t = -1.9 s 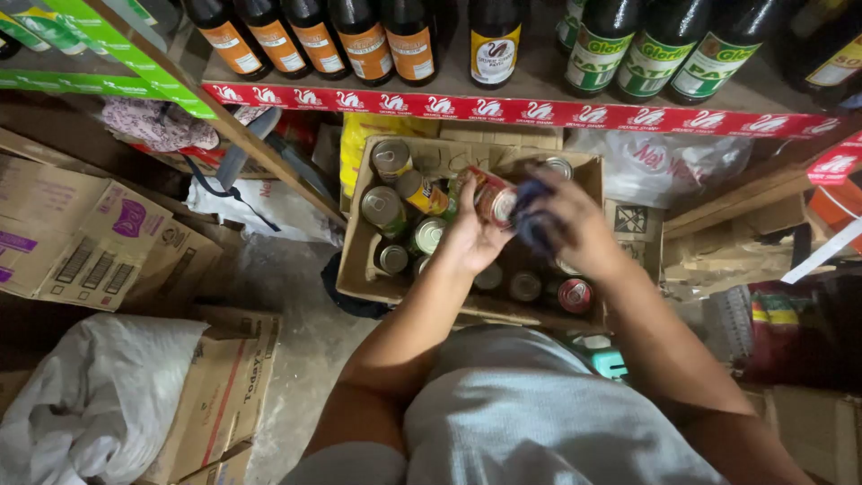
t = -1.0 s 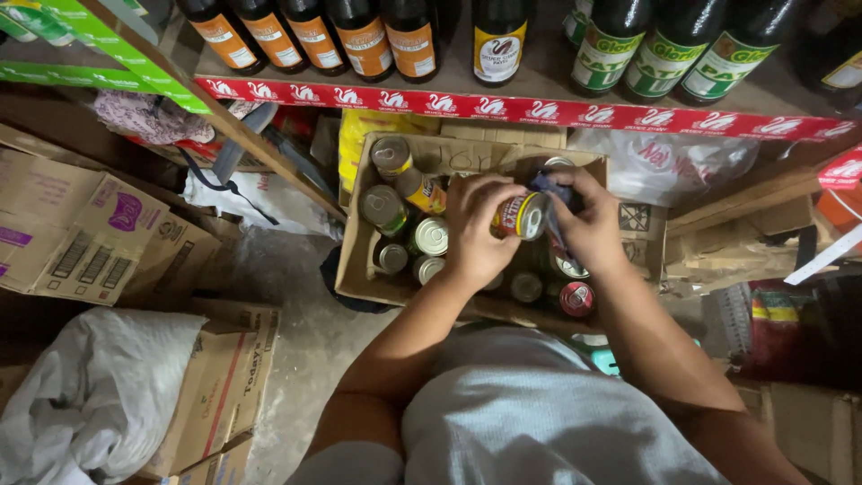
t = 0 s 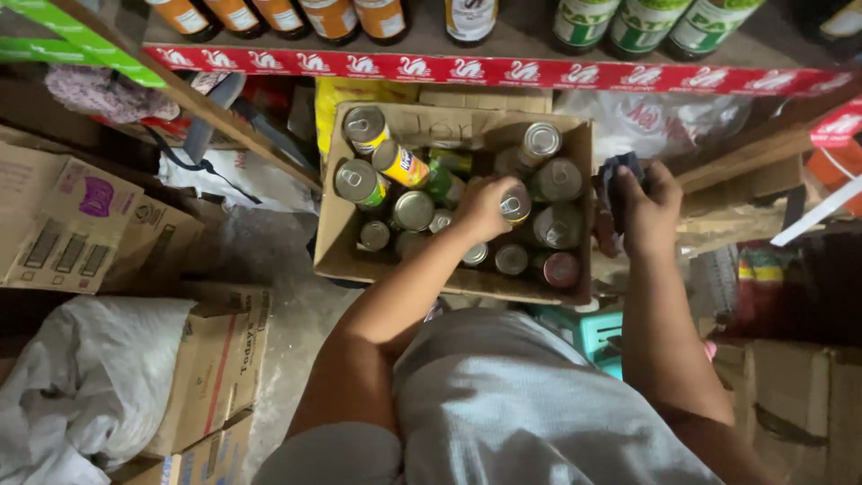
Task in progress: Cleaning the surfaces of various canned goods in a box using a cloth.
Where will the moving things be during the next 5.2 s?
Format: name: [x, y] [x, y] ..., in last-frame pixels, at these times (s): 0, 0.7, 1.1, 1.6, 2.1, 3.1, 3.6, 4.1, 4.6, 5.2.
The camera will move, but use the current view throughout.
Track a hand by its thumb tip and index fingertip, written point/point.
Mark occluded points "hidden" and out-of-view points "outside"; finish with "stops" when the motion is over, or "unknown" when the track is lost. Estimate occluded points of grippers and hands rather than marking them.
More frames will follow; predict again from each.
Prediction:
dark blue and orange cloth: [614, 199] [610, 208] [605, 214] [637, 206] [605, 199] [487, 193] [517, 222] [552, 166] [464, 206] [542, 189]
orange and yellow labeled can: [510, 259] [510, 259] [510, 259] [517, 258] [500, 209] [480, 200] [478, 180] [465, 177] [457, 177] [501, 178]
left hand: [514, 222]/[521, 188] [501, 208]/[515, 198] [512, 196]/[510, 192] [505, 278]/[513, 241] [498, 235]/[505, 189] [494, 203]/[475, 162] [470, 194]/[476, 154] [443, 145]/[457, 146] [445, 153]/[482, 147] [500, 174]/[487, 151]
right hand: [622, 169]/[625, 176] [611, 184]/[616, 188] [606, 189]/[608, 188] [676, 189]/[656, 177] [643, 174]/[601, 158] [494, 190]/[485, 160] [536, 201]/[533, 190] [584, 138]/[575, 127] [463, 213]/[466, 174] [542, 176]/[515, 157]

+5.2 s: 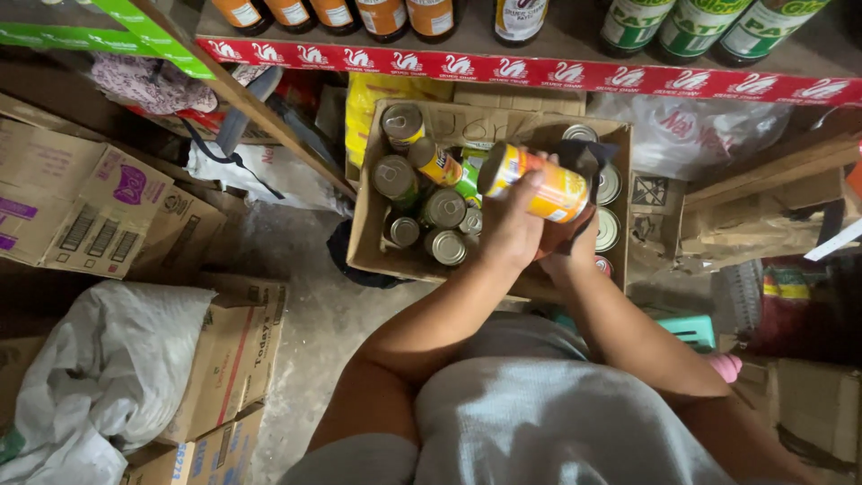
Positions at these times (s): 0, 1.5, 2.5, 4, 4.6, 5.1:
dark blue and orange cloth: [576, 195] [549, 211] [659, 205] [653, 202] [647, 202] [609, 171]
orange and yellow labeled can: [536, 183] [521, 208] [550, 249] stops
green and yellow pull-tab can: [510, 201] [510, 201] [510, 201] hidden [517, 192] [532, 175]
left hand: [539, 178]/[526, 155] [520, 194]/[529, 166] [541, 253]/[556, 236] [522, 189]/[526, 174] [521, 213]/[507, 177] [527, 195]/[528, 132]
right hand: [578, 183]/[551, 163] [558, 184]/[530, 179] [680, 196]/[671, 175] [654, 203]/[661, 180] [652, 204]/[660, 181] [604, 182]/[614, 154]

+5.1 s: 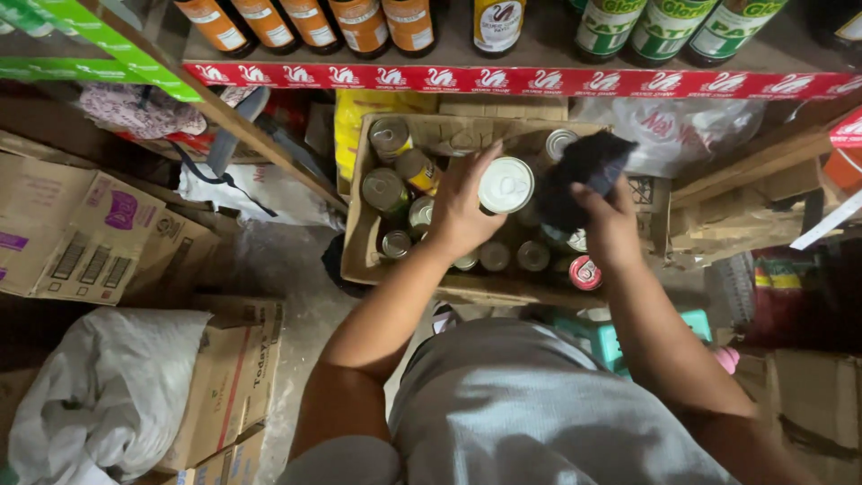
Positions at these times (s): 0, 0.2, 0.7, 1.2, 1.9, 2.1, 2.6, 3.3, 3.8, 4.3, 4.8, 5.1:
dark blue and orange cloth: [582, 178] [557, 166] [523, 189] [528, 217] [589, 214] [597, 163] [546, 149] [533, 167] [524, 179] [548, 160] [535, 166] [538, 167]
green and yellow pull-tab can: [504, 186] [508, 190] [505, 206] [505, 207] [523, 228] [525, 203] [538, 195] [514, 187] [514, 180] [521, 177] [519, 183] [518, 192]
left hand: [503, 205]/[498, 145] [510, 209]/[499, 144] [521, 220]/[502, 146] [539, 239]/[476, 127] [536, 249]/[496, 123] [532, 243]/[494, 127] [548, 226]/[510, 124] [527, 187]/[513, 142] [520, 180]/[514, 141] [528, 197]/[519, 139] [544, 197]/[516, 134] [544, 209]/[517, 132]
right hand: [578, 189]/[586, 162] [541, 189]/[556, 153] [507, 221]/[528, 169] [519, 233]/[527, 217] [639, 168]/[604, 221] [671, 139]/[635, 128] [580, 174]/[545, 162] [535, 199]/[533, 170] [522, 208]/[521, 180] [570, 178]/[567, 163] [546, 176]/[538, 149] [535, 183]/[532, 158]

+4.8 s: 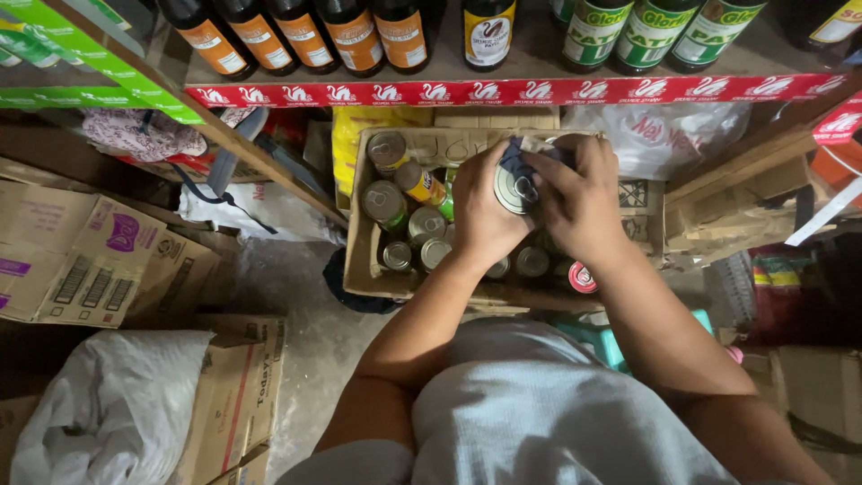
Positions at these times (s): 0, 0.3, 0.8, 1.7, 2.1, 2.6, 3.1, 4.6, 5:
dark blue and orange cloth: [527, 170] [530, 171] [521, 189] [557, 165] [545, 173] [542, 178] [535, 180] [548, 194] [580, 189]
green and yellow pull-tab can: [512, 187] [512, 196] [502, 234] [521, 199] [509, 191] [505, 193] [507, 197] [517, 229] [503, 211]
left hand: [538, 200]/[507, 140] [537, 212]/[508, 139] [510, 240]/[501, 117] [511, 198]/[499, 115] [482, 192]/[476, 168] [478, 177]/[485, 165] [475, 173]/[503, 190] [505, 209]/[533, 251] [483, 182]/[519, 212]
right hand: [538, 180]/[529, 154] [528, 186]/[523, 162] [515, 255]/[504, 186] [525, 204]/[549, 152] [498, 197]/[541, 155] [504, 215]/[537, 163] [505, 224]/[525, 168] [540, 217]/[550, 211] [618, 148]/[585, 135]

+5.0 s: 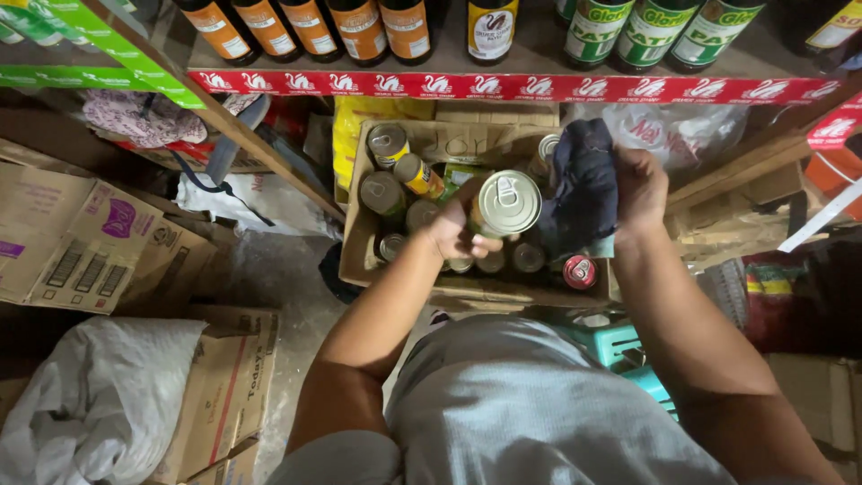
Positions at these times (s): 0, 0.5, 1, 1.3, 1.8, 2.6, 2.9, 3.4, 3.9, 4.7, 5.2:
dark blue and orange cloth: [583, 186] [556, 171] [544, 185] [550, 206] [560, 197] [540, 168] [531, 203] [597, 228] [603, 240] [619, 192] [636, 162]
green and yellow pull-tab can: [505, 206] [500, 193] [497, 182] [494, 176] [499, 187] [519, 189] [523, 175] [510, 197] [505, 215] [506, 228] [506, 228]
left hand: [485, 176]/[521, 207] [464, 166]/[500, 183] [479, 157]/[484, 152] [476, 154]/[472, 143] [473, 158]/[478, 161] [535, 208]/[498, 130] [511, 174]/[491, 124] [499, 162]/[510, 174] [510, 240]/[496, 199] [492, 249]/[491, 233] [496, 282]/[486, 245]
right hand: [622, 146]/[590, 132] [559, 184]/[553, 157] [537, 196]/[532, 173] [529, 212]/[521, 194] [565, 214]/[540, 199] [551, 161]/[553, 149] [541, 223]/[510, 200] [615, 210]/[598, 197] [623, 221]/[608, 207] [648, 186]/[655, 183] [655, 172]/[637, 154]

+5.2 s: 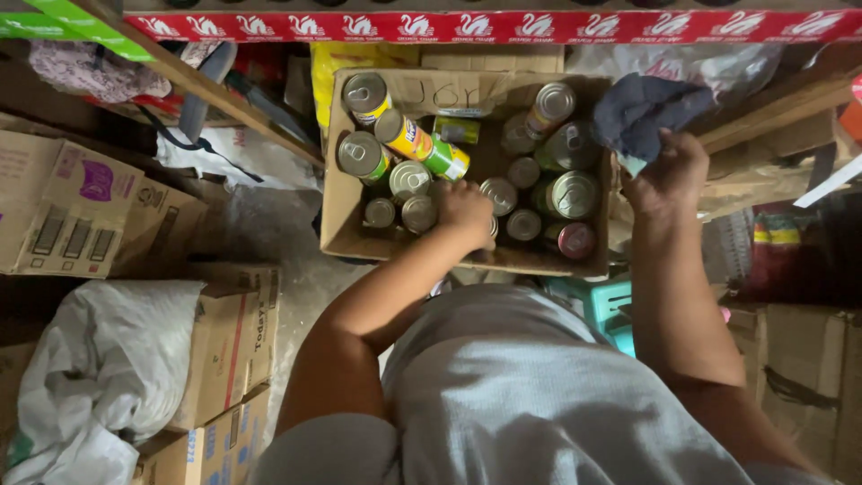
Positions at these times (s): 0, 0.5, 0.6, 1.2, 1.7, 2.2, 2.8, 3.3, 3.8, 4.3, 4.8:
dark blue and orange cloth: [646, 116] [609, 117] [604, 120] [611, 129] [561, 120] [559, 149] [518, 173] [538, 191] [549, 192] [598, 145] [530, 141]
orange and yellow labeled can: [488, 229] [494, 220] [496, 218] [504, 207] [522, 148] [512, 151] [501, 169] [513, 177] [517, 182] [501, 145] [508, 159]
left hand: [488, 249]/[477, 209] [513, 238]/[493, 210] [504, 249]/[487, 219] [502, 236]/[493, 198] [532, 175]/[515, 115] [547, 164]/[524, 117] [525, 172]/[526, 122] [537, 184]/[539, 152] [532, 195]/[532, 147] [512, 164]/[512, 116] [531, 173]/[513, 109]
right hand: [668, 128]/[648, 105] [643, 122]/[616, 94] [635, 124]/[612, 100] [645, 134]/[621, 103] [567, 123]/[541, 118] [546, 133]/[542, 127] [516, 184]/[509, 107] [544, 157]/[528, 140] [555, 158]/[526, 159] [606, 119]/[602, 115] [527, 165]/[520, 141]

